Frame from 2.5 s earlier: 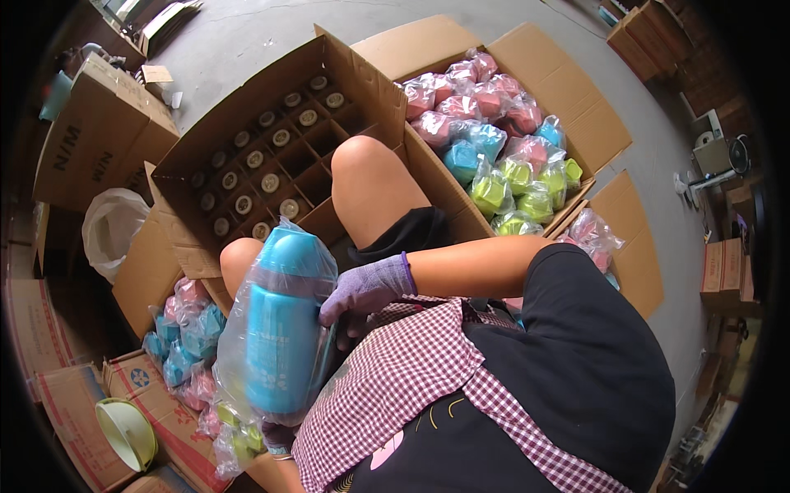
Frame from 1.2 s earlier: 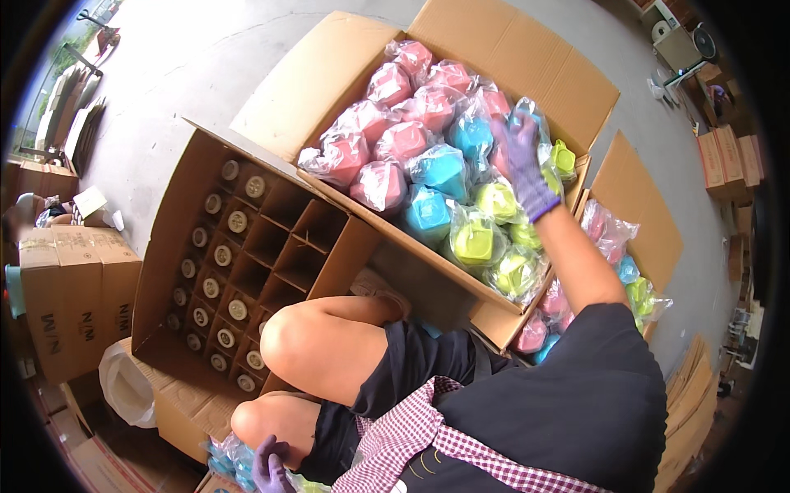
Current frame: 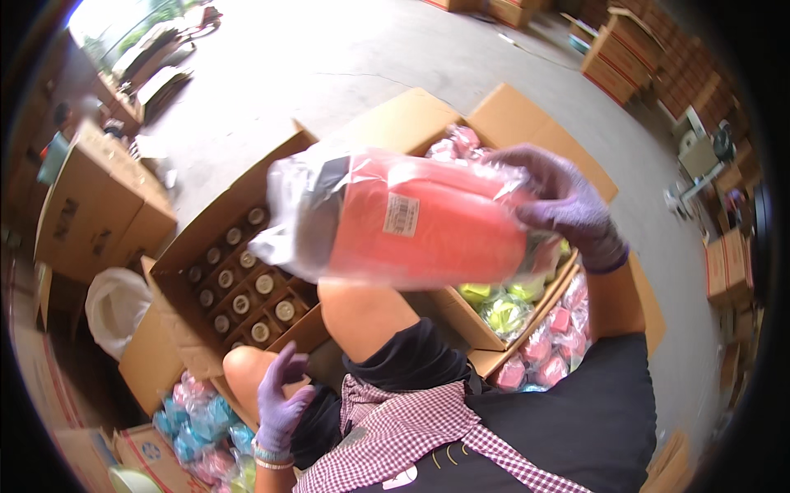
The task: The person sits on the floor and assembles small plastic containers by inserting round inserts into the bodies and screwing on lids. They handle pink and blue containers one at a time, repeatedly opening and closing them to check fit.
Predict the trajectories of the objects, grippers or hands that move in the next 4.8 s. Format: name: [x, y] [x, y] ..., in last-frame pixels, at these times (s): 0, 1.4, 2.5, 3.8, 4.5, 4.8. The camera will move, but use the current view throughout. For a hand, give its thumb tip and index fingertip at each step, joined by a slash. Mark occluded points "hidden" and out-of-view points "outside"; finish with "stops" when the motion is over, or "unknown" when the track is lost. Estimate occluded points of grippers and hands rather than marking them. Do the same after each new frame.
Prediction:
pink thermos body in plastic bag: [420, 222] [264, 365] [270, 364] [266, 371] stops
gray screw-on base of pink thermos: [315, 216] [229, 328] [228, 325] [199, 355] [158, 398] [117, 378]
silver glass liner: [285, 311] [285, 311] [285, 311] [299, 315] [165, 288] [164, 311]
left hand: [304, 384]/[288, 350] [199, 320]/[235, 297] [210, 371]/[196, 326] [177, 360]/[192, 343] [154, 373]/[152, 342] [125, 334]/[124, 312]
right hand: [520, 213]/[486, 158] [235, 360]/[216, 316] [259, 303]/[250, 278] [303, 317]/[290, 318] [189, 295]/[152, 231] [231, 371]/[187, 282]

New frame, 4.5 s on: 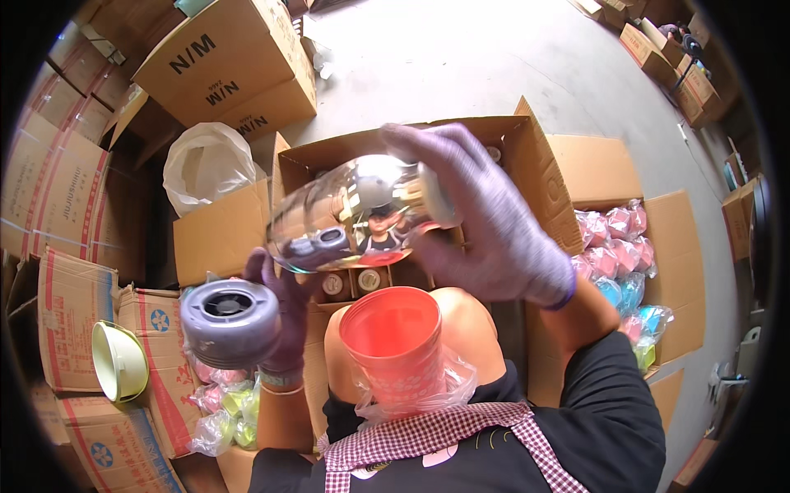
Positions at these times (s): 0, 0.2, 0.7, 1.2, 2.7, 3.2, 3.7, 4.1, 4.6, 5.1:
pink thermos body in plastic bag: [399, 351] [399, 351] [399, 351] [399, 351] [405, 364] [409, 364] [408, 358] [411, 357] [409, 357] [409, 349]
gray screw-on base of pink thermos: [231, 320] [182, 271] [299, 354] [322, 250] [394, 316] [393, 316] [396, 318] [396, 315] [383, 306] [402, 298]
silver glass liner: [358, 216] [321, 234] [387, 317] [392, 325] hidden hidden hidden hidden hidden hidden
left hand: [242, 288]/[259, 249] [228, 226]/[238, 194] [279, 347]/[359, 317] [241, 276]/[279, 230] [345, 318]/[371, 287] [362, 348]/[385, 301] [358, 345]/[384, 306] [374, 350]/[385, 296] [303, 266]/[325, 244] [358, 296]/[365, 280]
right hand: [399, 249]/[401, 133] [433, 389]/[399, 227] [404, 304]/[387, 280] [399, 310]/[396, 306] [413, 290]/[394, 292] [430, 302]/[399, 291] [421, 323]/[401, 293] [435, 297]/[398, 291] [451, 375]/[402, 314] [436, 458]/[381, 394]

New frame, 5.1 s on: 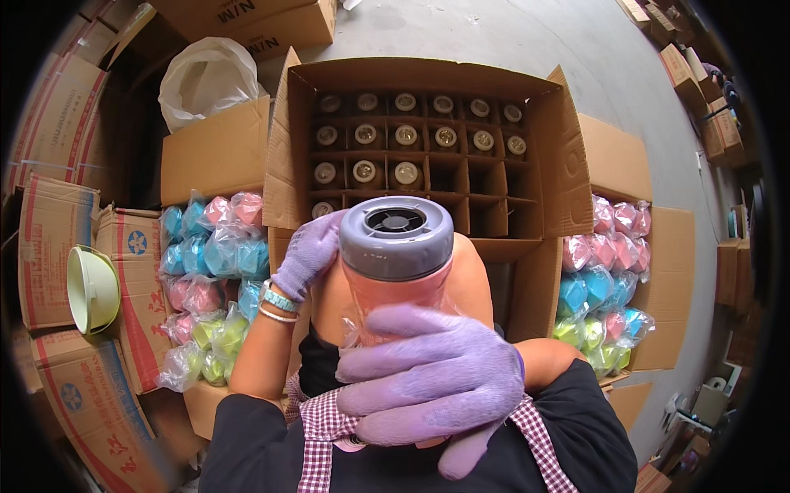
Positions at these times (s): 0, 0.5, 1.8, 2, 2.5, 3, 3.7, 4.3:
pink thermos body in plastic bag: [400, 293] [408, 358] [419, 412] [454, 367] [421, 402] [406, 429] outside [337, 381]
gray screw-on base of pink thermos: [396, 237] hidden [524, 363] [536, 281] [448, 278] [394, 322] [333, 302] [286, 361]
left hand: [350, 228]/[358, 212] [432, 326]/[454, 314] [417, 400]/[440, 336] [441, 379]/[443, 304] [390, 366]/[401, 315] [375, 383]/[388, 333] [243, 456]/[222, 437] [235, 396]/[249, 353]
right hand: [434, 429]/[377, 344] outside/[378, 489] [475, 424]/[450, 385] [487, 321]/[478, 267] [455, 397]/[429, 310] [450, 403]/[448, 387] [389, 446]/[379, 418] [448, 326]/[448, 289]

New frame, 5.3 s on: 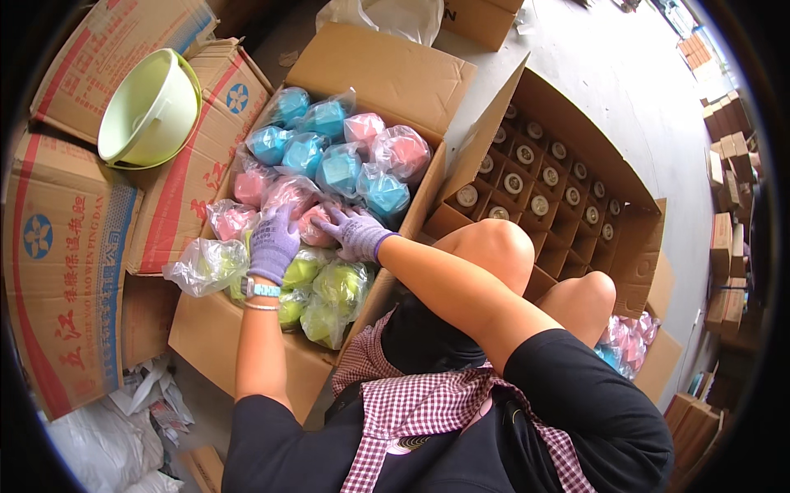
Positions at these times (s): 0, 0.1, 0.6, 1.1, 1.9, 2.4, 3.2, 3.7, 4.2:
blue thermos body in plastic bag: [371, 248] [371, 248] [371, 248] [353, 233] [577, 363] [541, 309] [635, 339] [597, 315] [623, 316]
gray screw-on base of blue thermos: hidden hidden hidden hidden [601, 315] [575, 256] [659, 284] [613, 264] [638, 264]
left hand: [295, 223]/[295, 207] [329, 200]/[329, 183] [356, 212]/[353, 216] [334, 204]/[337, 192] [597, 366]/[606, 250] [492, 365]/[519, 311] [630, 371]/[651, 315] [627, 333]/[645, 255] [620, 338]/[637, 243]
right hand: [337, 252]/[317, 221] [333, 246]/[325, 225] [516, 228]/[508, 201] [539, 248]/[529, 227] [553, 343]/[626, 297] [600, 337]/[648, 308] [594, 213]/[576, 201] [626, 227]/[587, 201] [646, 300]/[630, 229]

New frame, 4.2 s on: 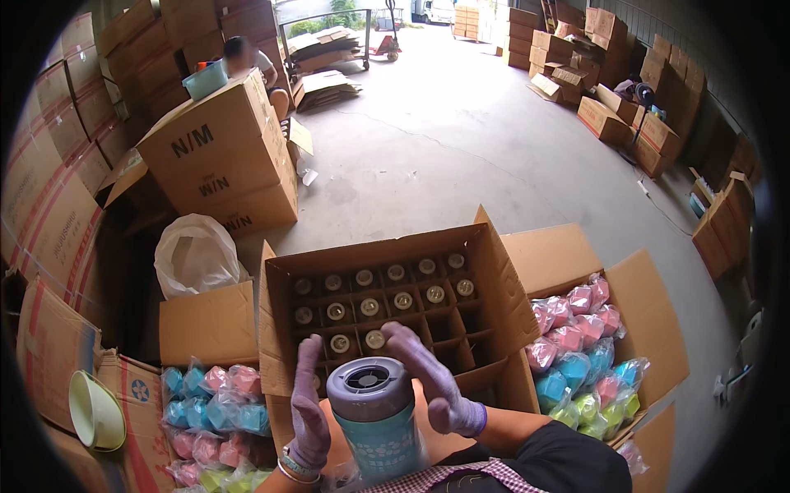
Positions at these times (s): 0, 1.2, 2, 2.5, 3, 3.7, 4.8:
gray screw-on base of blue thermos: [369, 386] [297, 333] [273, 361] [257, 390] [258, 358] [370, 388] [369, 395]
silver glass liner: [434, 295] [434, 295] [407, 264] [353, 363] [378, 402] hidden hidden
left hand: [346, 476]/[329, 383] [289, 338]/[294, 319] [279, 344]/[284, 307] [297, 367]/[323, 376] [214, 361]/[250, 337] [357, 421]/[362, 374] [366, 420]/[369, 381]
right hand: [432, 392]/[383, 337] [371, 290]/[363, 284] [429, 285]/[422, 213] [437, 393]/[395, 346] [355, 403]/[365, 381] [389, 407]/[363, 372] [397, 405]/[370, 374]

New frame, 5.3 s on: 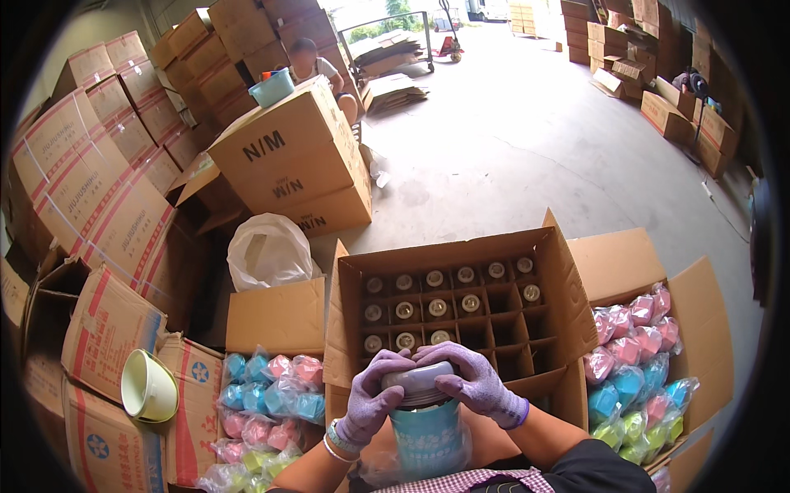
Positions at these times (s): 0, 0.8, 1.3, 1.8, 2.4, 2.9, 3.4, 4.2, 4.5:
blue thermos body in plastic bag: [427, 434] [449, 438] [422, 450] [427, 436] [431, 434] [436, 489] [471, 460] [482, 461] [444, 477]
gray screw-on base of blue thermos: [417, 382] [437, 378] [416, 386] [419, 387] [427, 382] [422, 489] [492, 425] [514, 430] [457, 458]
left hand: [406, 400]/[415, 369] [460, 413]/[447, 368] [388, 371]/[412, 366] [360, 391]/[398, 357] [406, 389]/[415, 369] [433, 412]/[450, 391] [456, 467]/[455, 427] [459, 478]/[466, 431] [434, 482]/[440, 441]
right hand: [435, 391]/[419, 367] [460, 334]/[412, 362] [420, 468]/[404, 413] [437, 419]/[421, 376] [450, 374]/[439, 361] outside [462, 449]/[447, 403] [471, 445]/[461, 415] [448, 482]/[427, 433]

